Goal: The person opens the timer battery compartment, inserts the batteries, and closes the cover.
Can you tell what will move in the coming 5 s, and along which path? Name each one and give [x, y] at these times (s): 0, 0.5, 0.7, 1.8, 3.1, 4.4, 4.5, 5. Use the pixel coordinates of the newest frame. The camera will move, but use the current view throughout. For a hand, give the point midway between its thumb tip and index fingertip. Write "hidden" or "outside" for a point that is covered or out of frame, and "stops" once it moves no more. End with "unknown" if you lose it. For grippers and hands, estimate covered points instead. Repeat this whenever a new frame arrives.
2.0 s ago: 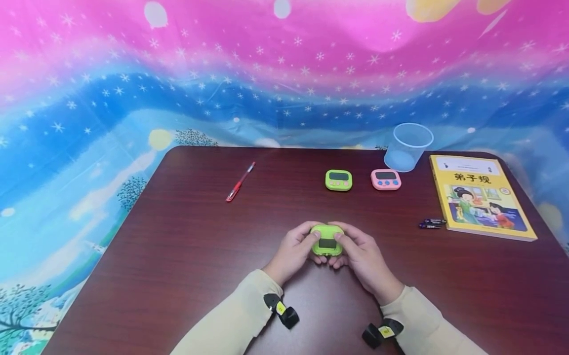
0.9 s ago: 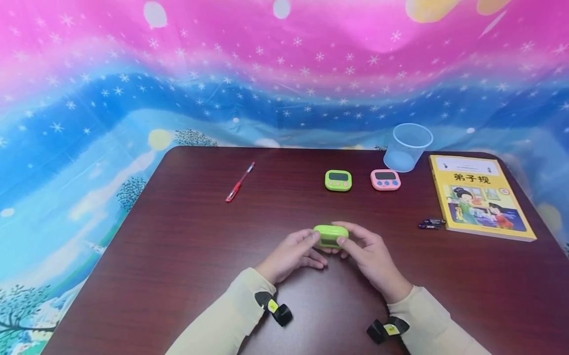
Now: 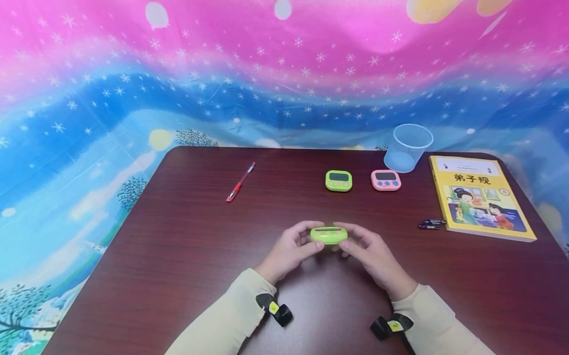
green digital timer: [328, 235] [329, 235] [328, 232] [298, 197] [286, 176] stops
left hand: [328, 236] [326, 235] [326, 233] [294, 201] [282, 179] stops
right hand: [340, 235] [339, 237] [340, 234] [311, 200] [298, 173] [305, 179] [307, 181] [315, 183]

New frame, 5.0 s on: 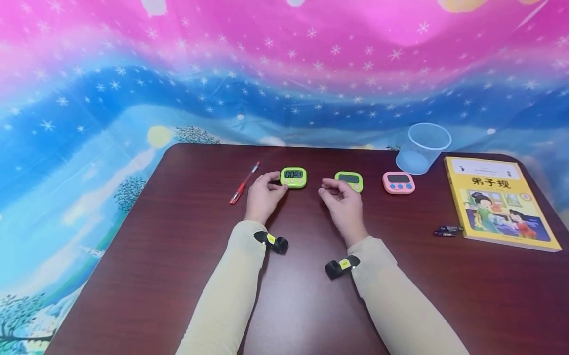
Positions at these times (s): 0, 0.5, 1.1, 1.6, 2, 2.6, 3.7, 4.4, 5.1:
green digital timer: [349, 180] [349, 180] [348, 182] [348, 181] [346, 183] [344, 195] [337, 241] stops
left hand: [286, 180] [296, 176] [334, 182] [338, 184] [342, 186] [341, 194] [335, 240] stops
right hand: [325, 185] [345, 178] [361, 175] [360, 180] [358, 182] [356, 196] [351, 245] stops

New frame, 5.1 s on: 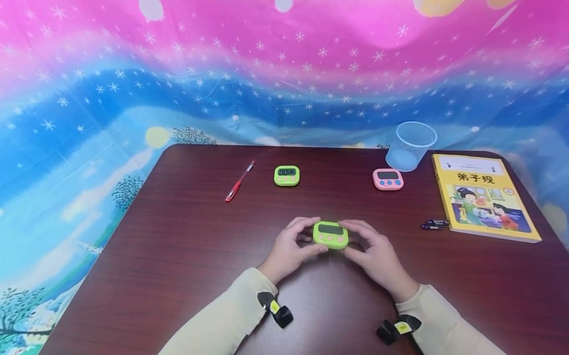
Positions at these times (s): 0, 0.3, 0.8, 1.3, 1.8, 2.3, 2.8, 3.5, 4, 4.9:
left hand: [327, 234] [326, 235] [326, 237] [327, 240] [328, 234] [332, 239] stops

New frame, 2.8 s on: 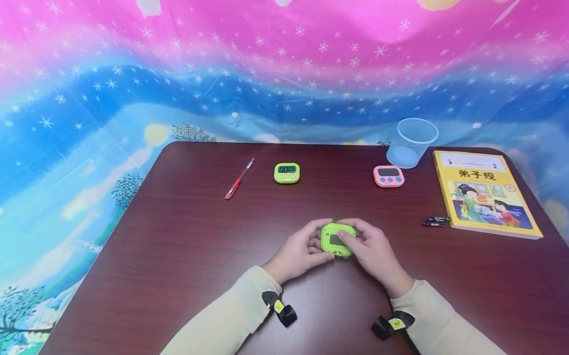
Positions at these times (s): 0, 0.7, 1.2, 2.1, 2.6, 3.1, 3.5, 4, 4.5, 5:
right hand: [340, 230] [340, 229] [340, 227] [347, 231] [349, 233] [350, 237] [349, 236] [348, 242] [348, 239] [349, 234]

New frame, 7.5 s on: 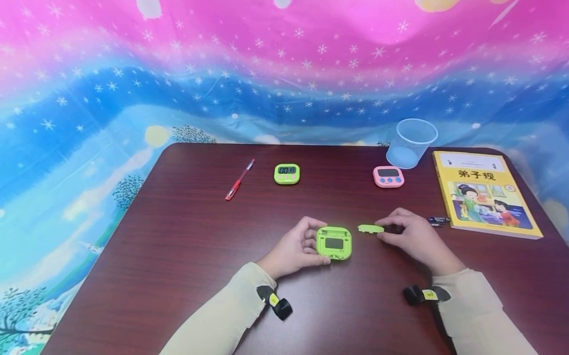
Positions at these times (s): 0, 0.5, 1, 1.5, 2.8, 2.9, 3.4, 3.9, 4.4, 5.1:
small dark battery: [439, 219] [439, 219] hidden hidden [434, 212] [436, 209] [404, 203] [433, 188] [433, 191] [416, 202]
right hand: [380, 231] [385, 231] [396, 223] [426, 212] [445, 218] [445, 216] [412, 208] [439, 193] [442, 192] [427, 197]

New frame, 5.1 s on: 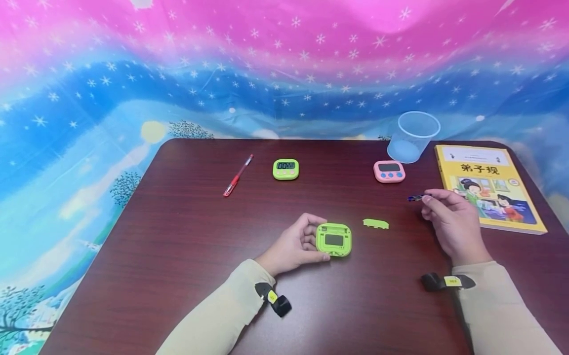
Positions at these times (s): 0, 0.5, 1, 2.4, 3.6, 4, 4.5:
small dark battery: [417, 198] [417, 198] [413, 205] [337, 231] stops
right hand: [429, 193] [427, 192] [414, 196] [350, 232] [351, 236] [354, 230] [372, 219]

